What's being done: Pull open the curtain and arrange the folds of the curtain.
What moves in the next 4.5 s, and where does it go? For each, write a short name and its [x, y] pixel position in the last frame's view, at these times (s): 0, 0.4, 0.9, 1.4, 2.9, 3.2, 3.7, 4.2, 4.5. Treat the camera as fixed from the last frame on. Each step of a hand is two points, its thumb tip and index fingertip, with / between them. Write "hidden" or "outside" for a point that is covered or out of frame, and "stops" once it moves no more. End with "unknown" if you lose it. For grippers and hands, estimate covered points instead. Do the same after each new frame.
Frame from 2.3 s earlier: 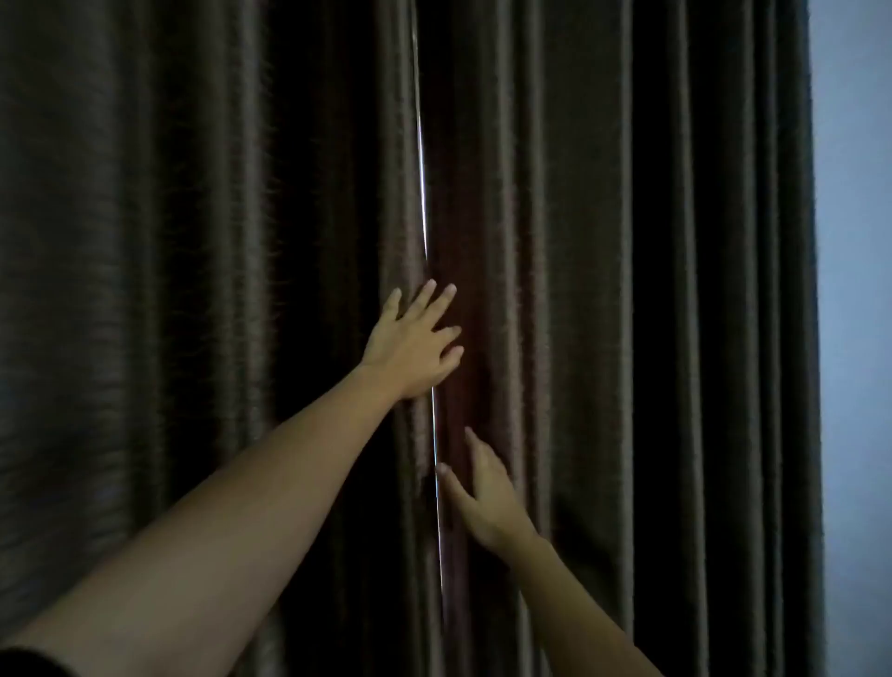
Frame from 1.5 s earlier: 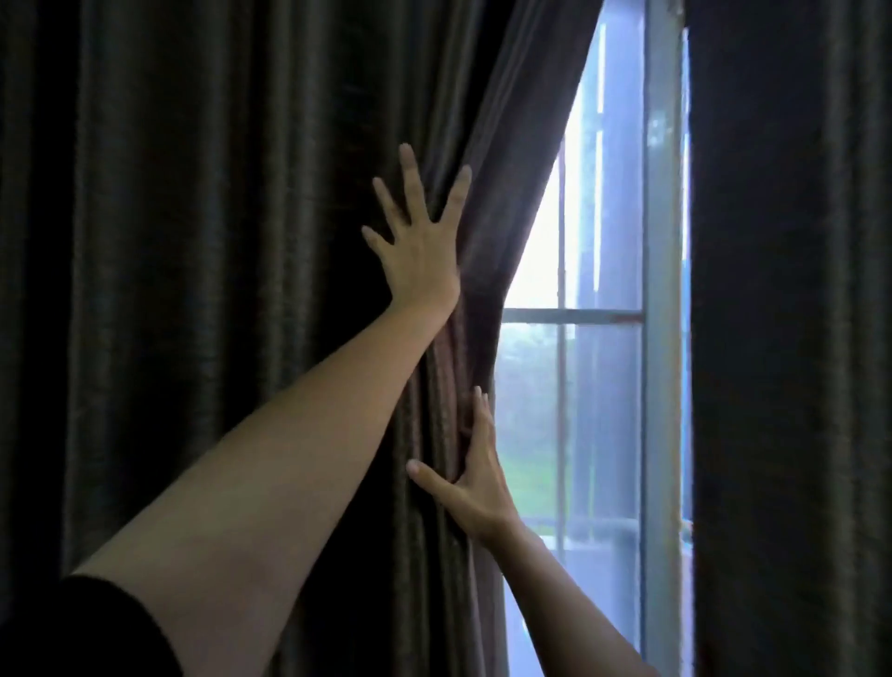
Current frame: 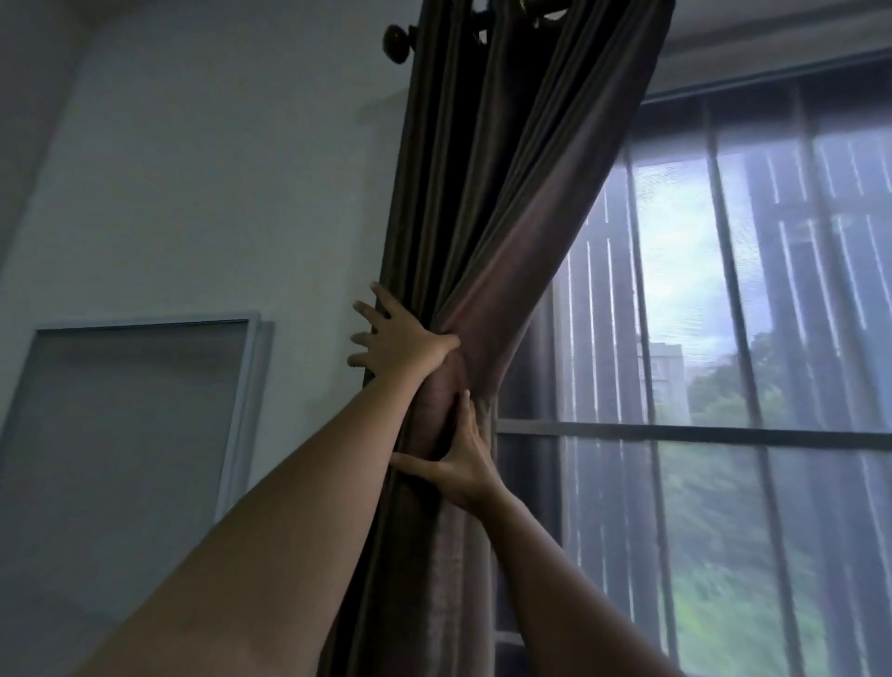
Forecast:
brown curtain panel: [467, 279] [396, 284] [488, 342] [587, 455] hidden hidden hidden hidden hidden
left hand: [453, 340]/[365, 284] [383, 339]/[358, 329] [479, 377]/[408, 297] [878, 363]/[786, 297] outside outside outside outside outside
right hand: [382, 460]/[460, 385] [304, 457]/[382, 387] [436, 498]/[479, 426] outside outside unknown

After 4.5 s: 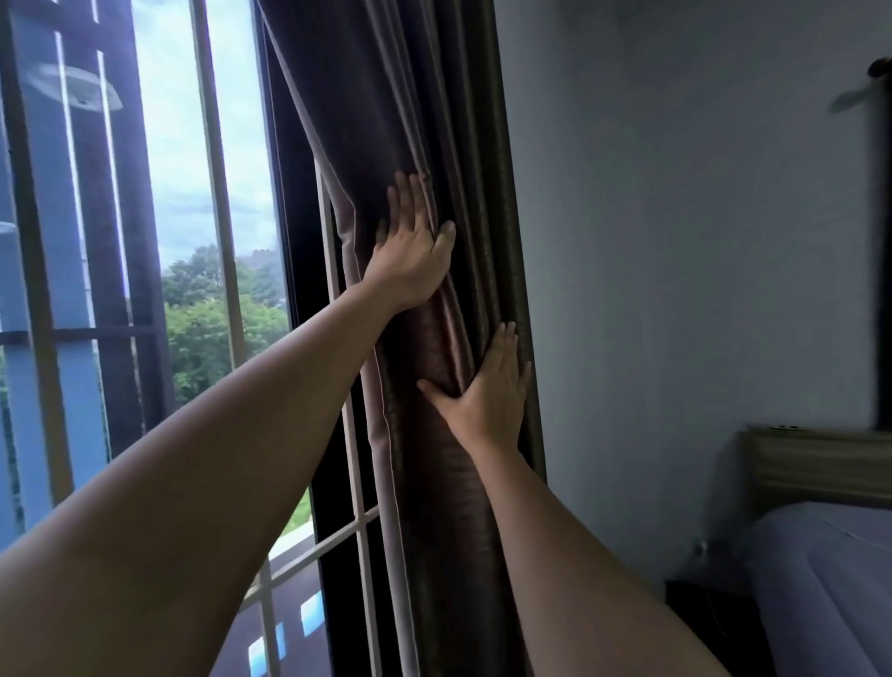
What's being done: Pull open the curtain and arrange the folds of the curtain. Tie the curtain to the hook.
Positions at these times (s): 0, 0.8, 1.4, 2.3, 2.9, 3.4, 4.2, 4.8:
brown curtain panel: [446, 335] [526, 316] [567, 395] [517, 541] [518, 528] [546, 549] [538, 561] [523, 566]
left hand: [450, 223]/[417, 174] [533, 235]/[507, 204] [488, 371]/[465, 328] [410, 616]/[394, 595] [396, 675]/outside [478, 648]/outside [482, 623]/[493, 671] [435, 635]/[430, 665]
right hand: [417, 377]/[508, 319] [517, 349]/[541, 315] [550, 501]/[530, 439] [494, 577]/[500, 498] [451, 655]/[443, 578] outside outside [484, 641]/[483, 582]

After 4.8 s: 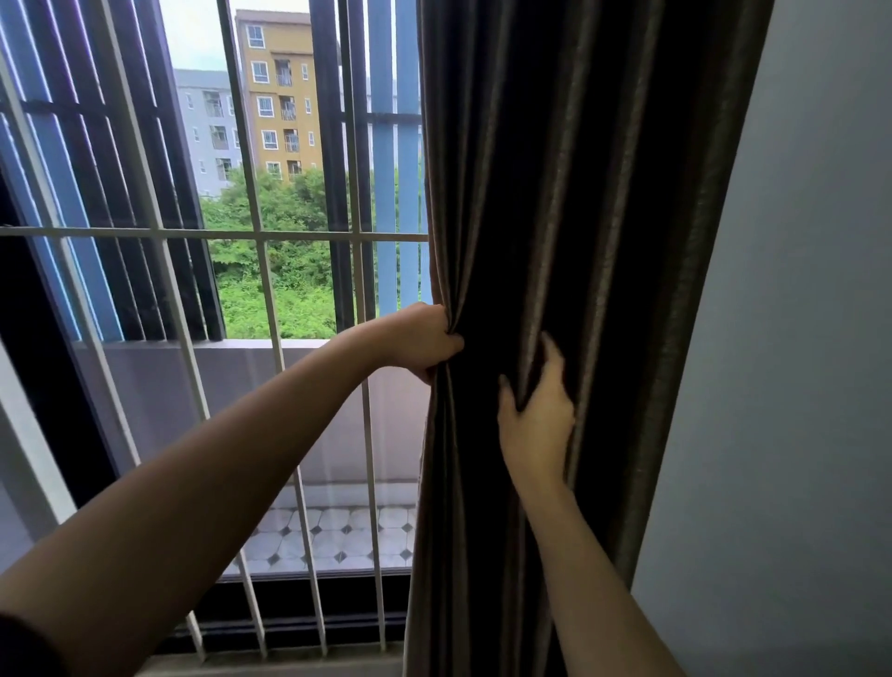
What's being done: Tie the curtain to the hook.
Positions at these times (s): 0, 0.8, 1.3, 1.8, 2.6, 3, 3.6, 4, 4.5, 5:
brown curtain panel: [551, 321] [563, 324] [562, 321] [561, 298] [515, 281] [501, 286] [482, 287] [504, 287] [512, 272] [507, 272]
left hand: [452, 336]/[445, 358] [478, 338]/[467, 355] [481, 335]/[477, 353] [488, 343]/[469, 352] [533, 345]/[510, 356] [494, 355]/[486, 359] [457, 363]/[474, 366] [474, 342]/[474, 355] [553, 343]/[505, 325] [532, 332]/[501, 322]
right hand: [504, 381]/[538, 342] [551, 359]/[600, 327] [488, 431]/[473, 390] [562, 376]/[598, 338] [476, 451]/[473, 414] [519, 365]/[508, 348] [493, 357]/[474, 347] [494, 379]/[502, 343] [446, 457]/[475, 372] [437, 459]/[483, 375]

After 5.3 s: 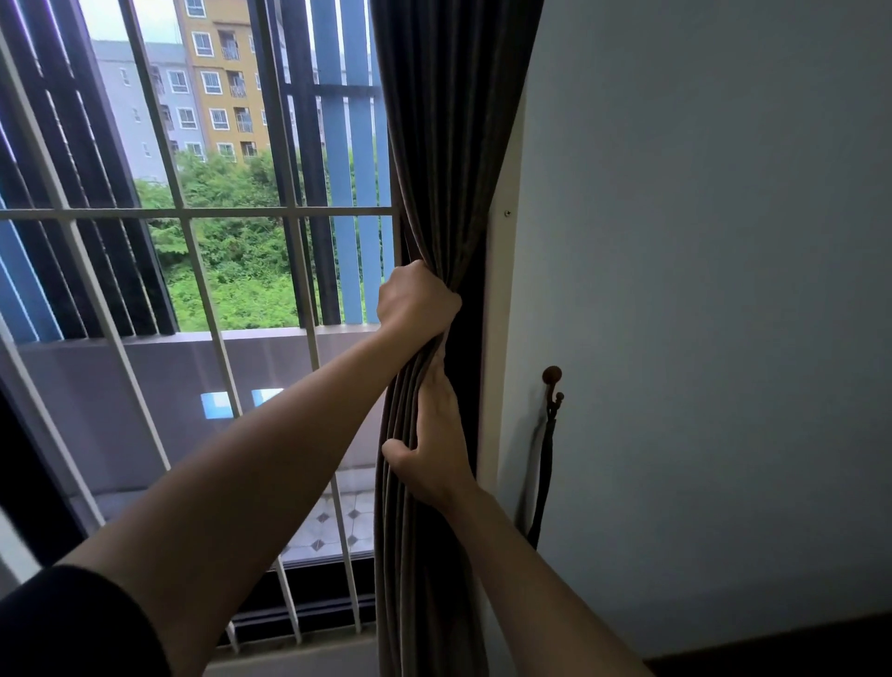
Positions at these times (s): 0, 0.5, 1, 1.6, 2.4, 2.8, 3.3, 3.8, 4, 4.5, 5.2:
brown curtain panel: [446, 244] [440, 253] [445, 263] [451, 258] [446, 256] [440, 256] [441, 256] [446, 259] [443, 263] [452, 269] [460, 269]
brown fabric curtain tieback: [538, 503] [538, 503] [526, 515] [473, 511] [396, 398] [389, 390] [370, 388] [376, 400] [378, 406] [375, 401] [407, 399]
left hand: [445, 290]/[435, 291] [439, 289]/[435, 290] [439, 296]/[436, 295] [444, 300]/[446, 302] [452, 296]/[440, 295] [447, 299]/[439, 300] [449, 297]/[442, 296] [474, 301]/[445, 291] [430, 277]/[434, 300] [396, 397]/[400, 401] [419, 401]/[434, 384]
right hand: [387, 442]/[429, 353] [493, 470]/[513, 452] [517, 483]/[521, 478] [481, 430]/[488, 424] [412, 388]/[404, 389] [391, 373]/[427, 381] [392, 359]/[448, 358] [415, 361]/[441, 356] [418, 360]/[440, 359] [428, 366]/[446, 368] [417, 381]/[439, 366]

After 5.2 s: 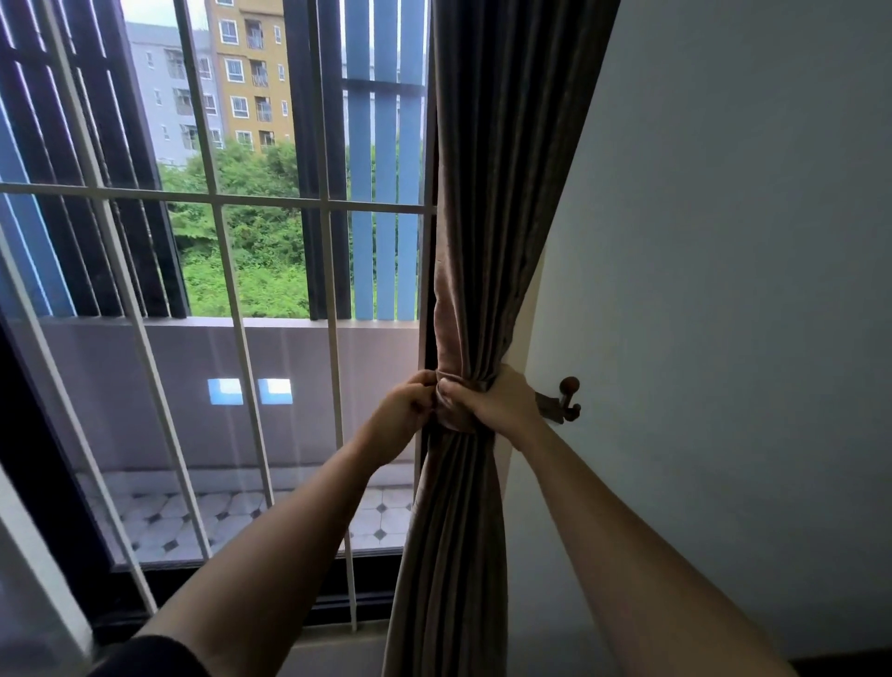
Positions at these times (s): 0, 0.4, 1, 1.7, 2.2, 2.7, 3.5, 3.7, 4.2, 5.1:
brown curtain panel: [488, 272] [480, 287] [468, 287] [464, 298] [465, 298] [473, 299] [464, 301] [461, 299] [460, 298] [463, 265]
brown fabric curtain tieback: [454, 405] [461, 395] [479, 390] [480, 399] [492, 401] [484, 397] [446, 399] [439, 396] [425, 422] [424, 423]
left hand: [438, 403]/[453, 386] [480, 421]/[471, 388] [458, 401]/[462, 386] [460, 404]/[464, 392] [464, 405]/[466, 392] [463, 400]/[459, 383] [446, 424]/[419, 403] [475, 449]/[434, 436] [410, 409]/[395, 427] [407, 404]/[394, 416]
right hand: [438, 382]/[459, 368] [485, 394]/[477, 349] [482, 405]/[501, 403] [479, 401]/[477, 409] [480, 398]/[488, 419] [489, 420]/[478, 415] [461, 402]/[454, 394] [451, 396]/[444, 380] [445, 395]/[459, 392] [402, 371]/[439, 405]

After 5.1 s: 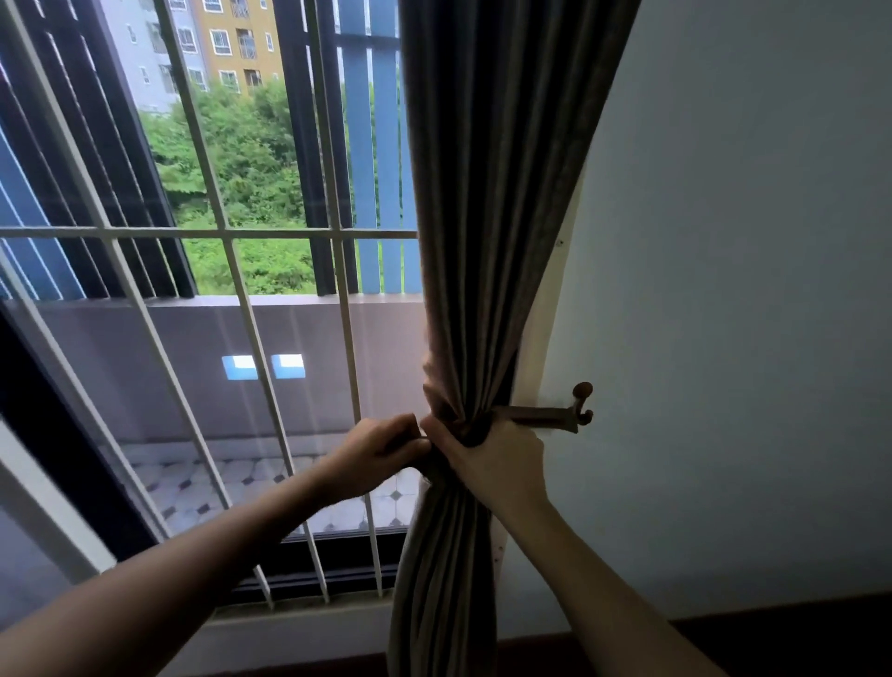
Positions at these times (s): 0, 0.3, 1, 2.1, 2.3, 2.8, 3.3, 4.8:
brown curtain panel: [481, 300] [477, 288] [585, 326] [760, 325] [746, 321] [711, 317] [703, 313] [587, 354]
brown fabric curtain tieback: [446, 458] [432, 445] [468, 490] [638, 451] [633, 449] [618, 457] [616, 460] [550, 439]
left hand: [429, 440]/[416, 443] [420, 430]/[404, 439] [442, 470]/[460, 468] [597, 416]/[583, 408] [590, 408]/[589, 400] [591, 414]/[590, 425] [586, 425]/[595, 433] [497, 473]/[492, 479]
right hand: [425, 417]/[460, 437] [409, 383]/[450, 408] [525, 431]/[541, 453] [683, 407]/[696, 449] [669, 399]/[683, 441] [641, 398]/[652, 439] [627, 393]/[647, 432] [538, 495]/[545, 499]

